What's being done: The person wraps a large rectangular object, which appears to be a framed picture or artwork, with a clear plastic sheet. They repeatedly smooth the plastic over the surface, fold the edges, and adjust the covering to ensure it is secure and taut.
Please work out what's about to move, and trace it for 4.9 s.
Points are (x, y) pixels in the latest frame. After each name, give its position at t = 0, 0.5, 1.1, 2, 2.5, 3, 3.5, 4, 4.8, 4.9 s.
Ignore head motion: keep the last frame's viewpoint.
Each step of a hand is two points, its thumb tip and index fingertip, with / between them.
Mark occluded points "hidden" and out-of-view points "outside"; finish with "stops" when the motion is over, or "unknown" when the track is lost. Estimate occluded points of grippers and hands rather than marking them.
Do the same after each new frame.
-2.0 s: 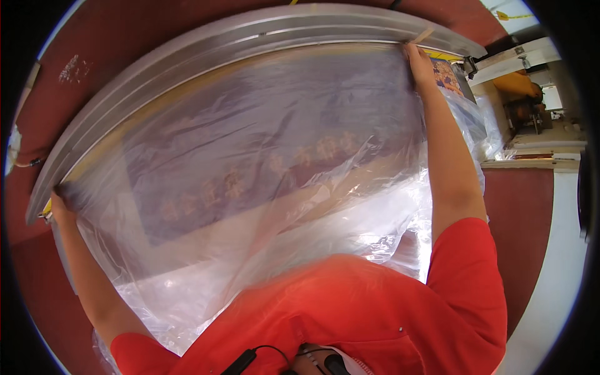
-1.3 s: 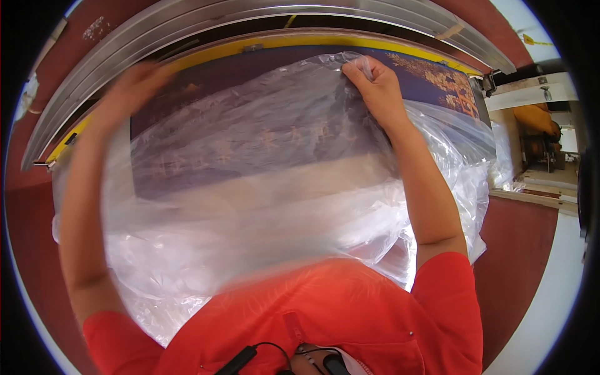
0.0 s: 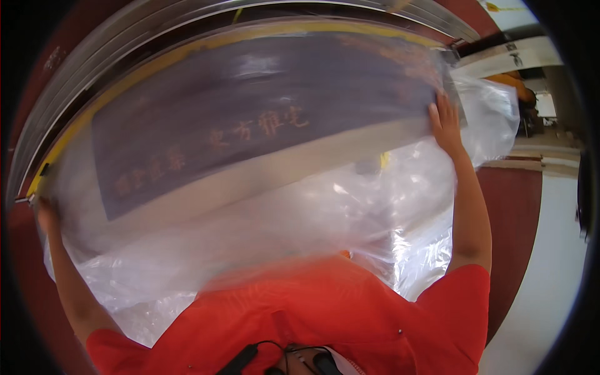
large clear plastic sheet: (267, 178) (184, 223) (191, 225) (246, 245) (250, 214) (239, 212) (237, 208) (223, 183) (208, 175) (211, 175)
left hand: (43, 197)/(42, 200) (49, 212)/(46, 213) (47, 212)/(46, 216) (43, 211)/(43, 212) (44, 218)/(44, 222) (44, 228)/(43, 232) (33, 269)/(35, 259) (32, 202)/(34, 204) (31, 188)/(36, 184) (34, 179)/(39, 177)
right hand: (435, 108)/(444, 89) (395, 50)/(393, 35) (123, 317)/(135, 311) (498, 149)/(500, 141) (415, 111)/(427, 94) (350, 93)/(357, 63) (365, 59)/(370, 53) (380, 41)/(386, 46) (385, 26)/(381, 32) (384, 26)/(380, 33)

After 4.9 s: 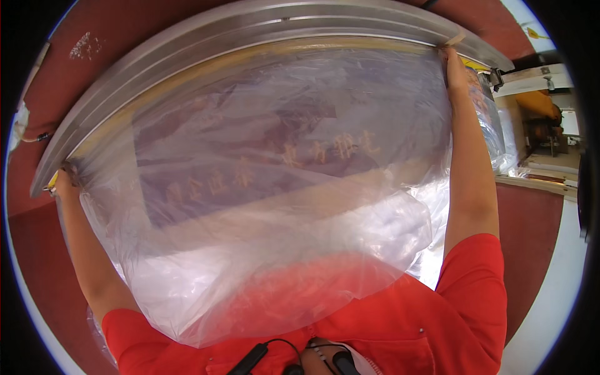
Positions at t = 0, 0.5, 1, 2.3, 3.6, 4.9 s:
large clear plastic sheet: (267, 183) (256, 206) (317, 201) (285, 217) (260, 289) (298, 205)
left hand: (59, 162)/(65, 160) (53, 228)/(51, 228) (357, 67)/(346, 71) (73, 202)/(71, 206) (76, 186)/(74, 187) (68, 225)/(68, 226)
right hand: (448, 48)/(441, 52) (373, 69)/(372, 71) (365, 82)/(368, 83) (470, 129)/(478, 112) unknown

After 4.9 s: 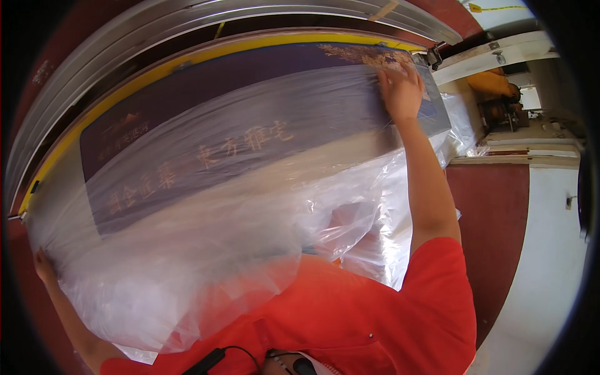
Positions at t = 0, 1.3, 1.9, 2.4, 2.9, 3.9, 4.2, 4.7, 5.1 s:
large clear plastic sheet: (234, 206) (220, 164) (216, 171) (238, 230) (275, 200) (229, 215) (255, 163) (231, 215) (178, 229)
left hand: (39, 248)/(39, 250) (27, 202)/(26, 206) (17, 203)/(23, 199) (46, 197)/(45, 192) (320, 92)/(307, 98) (37, 280)/(34, 279) (30, 204)/(28, 207) (41, 238)/(35, 233) (42, 218)/(37, 213)
right hand: (383, 73)/(388, 68) (396, 44)/(394, 49) (361, 25)/(363, 27) (246, 200)/(244, 142) (283, 208)/(292, 161) (440, 118)/(435, 106) unknown

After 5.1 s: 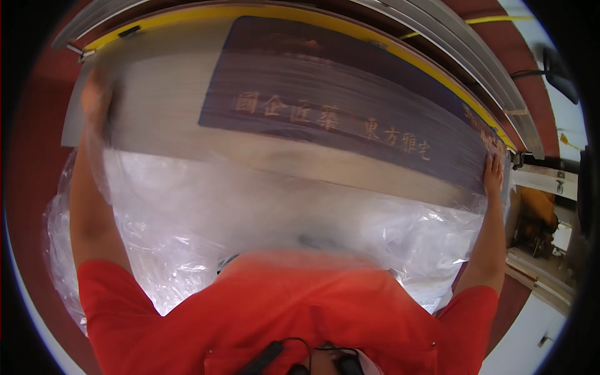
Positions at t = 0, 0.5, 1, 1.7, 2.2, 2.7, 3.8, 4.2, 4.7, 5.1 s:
large clear plastic sheet: (281, 169) (204, 182) (242, 206) (327, 194) (346, 173) (322, 170) (329, 133) (317, 134) (322, 140) (330, 153)
left hand: (108, 72)/(103, 65) (114, 63)/(115, 69) (101, 76)/(100, 78) (105, 65)/(100, 66) (99, 72)/(96, 74) (96, 78)/(92, 83) (122, 24)/(115, 32) (111, 42)/(105, 50) (109, 30)/(113, 33) (155, 23)/(161, 15)
right hand: (486, 161)/(491, 150) (302, 244)/(299, 225) (317, 368)/(279, 350) (483, 234)/(478, 229) (481, 205)/(492, 184) (465, 149)/(479, 139) (485, 108)/(484, 115) (489, 116)/(482, 115) (476, 104)/(472, 106) (437, 105)/(433, 105)

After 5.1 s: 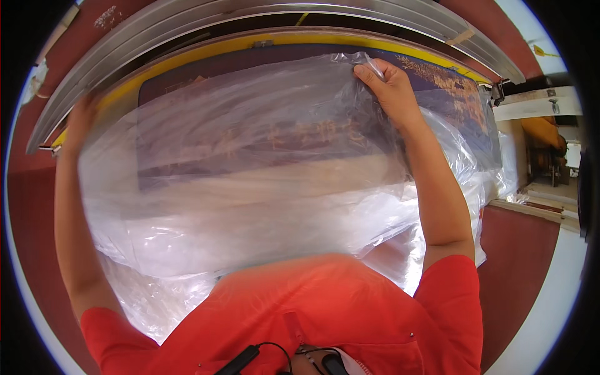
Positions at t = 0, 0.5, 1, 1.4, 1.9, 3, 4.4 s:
large clear plastic sheet: (258, 173) (289, 200) (256, 189) (268, 222) (290, 219) (274, 192) (249, 158)
left hand: (89, 114)/(91, 103) (170, 142)/(164, 148) (86, 149)/(83, 154) (89, 135)/(84, 137) (90, 133)/(87, 134) (91, 174)/(89, 179) (89, 102)/(87, 114)
right hand: (358, 72)/(356, 73) (405, 115)/(422, 90) (438, 201)/(437, 194) (461, 224)/(459, 222) (491, 234)/(478, 220) (414, 187)/(423, 157) (395, 38)/(402, 48)

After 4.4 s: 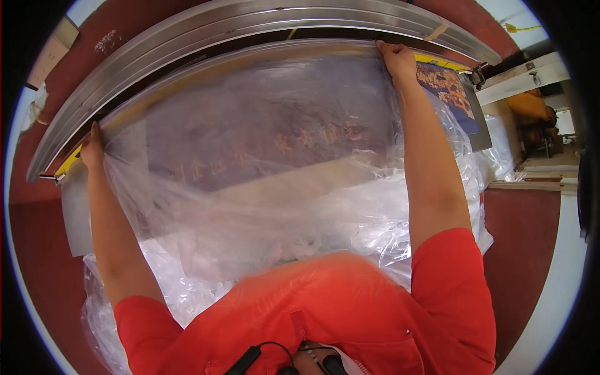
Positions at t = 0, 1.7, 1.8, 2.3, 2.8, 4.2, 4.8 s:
large clear plastic sheet: (258, 169) (265, 264) (281, 267) (258, 274) (262, 248) (216, 234) (214, 235)
left hand: (95, 123)/(93, 136) (210, 207)/(200, 188) (270, 191)/(260, 180) (88, 231)/(92, 213) (47, 168)/(49, 159) (79, 202)/(81, 206) (80, 197)/(82, 198)
right hand: (380, 43)/(387, 52) (266, 183)/(288, 180) (305, 184)/(325, 180) (296, 232)/(284, 215) (497, 185)/(493, 180) (285, 249)/(249, 236) (190, 279)/(186, 276)

